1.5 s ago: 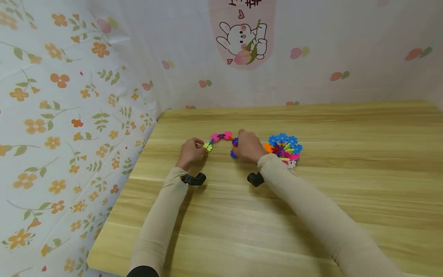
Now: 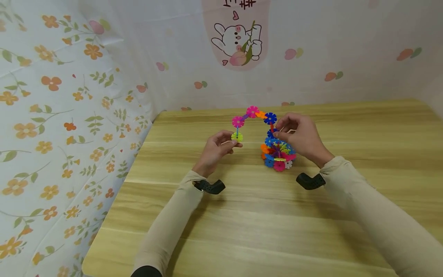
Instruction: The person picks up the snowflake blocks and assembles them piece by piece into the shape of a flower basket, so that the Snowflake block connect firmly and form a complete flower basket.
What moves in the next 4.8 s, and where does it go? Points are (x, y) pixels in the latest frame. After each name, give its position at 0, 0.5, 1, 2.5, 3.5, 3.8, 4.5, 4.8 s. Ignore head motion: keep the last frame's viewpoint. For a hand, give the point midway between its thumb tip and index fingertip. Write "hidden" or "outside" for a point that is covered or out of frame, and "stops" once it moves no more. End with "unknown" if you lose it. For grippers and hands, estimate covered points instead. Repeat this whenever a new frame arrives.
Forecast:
arched snowflake block handle: (253, 115) (272, 116) (286, 122) (285, 121) (281, 130) (279, 135) (277, 140) (278, 139)
left hand: (238, 139) (255, 138) (266, 136) (287, 136) (290, 147) stops
right hand: (277, 132) (295, 136) (307, 141) (297, 135) (294, 143) stops

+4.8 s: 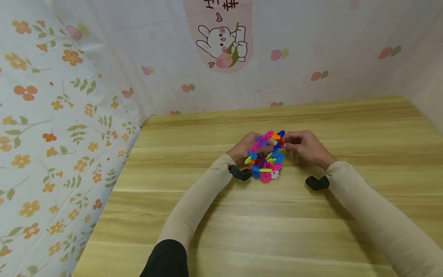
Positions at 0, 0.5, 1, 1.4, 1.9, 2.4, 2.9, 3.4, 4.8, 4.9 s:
arched snowflake block handle: (267, 140) (263, 140) (261, 137) (260, 139) (260, 140) (257, 139) (257, 139) (258, 137) (256, 133) (256, 133)
round snowflake block basket body: (266, 164) (264, 163) (264, 163) (264, 162) (261, 160) (259, 158) (259, 159) (259, 158) (262, 155) (263, 155)
left hand: (277, 147) (243, 158) (248, 161) (247, 164) (249, 167) (248, 167) (247, 169) (248, 164) stops
right hand: (286, 145) (285, 144) (286, 142) (269, 162) (257, 170) (254, 168) (254, 167) (253, 167) (257, 162) (258, 161)

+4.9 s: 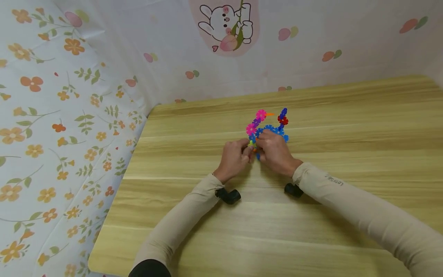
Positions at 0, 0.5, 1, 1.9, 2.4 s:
left hand: (254, 150) (254, 152) (265, 119) (277, 119) (265, 113)
right hand: (265, 149) (261, 151) (297, 106) (284, 116) (286, 115)

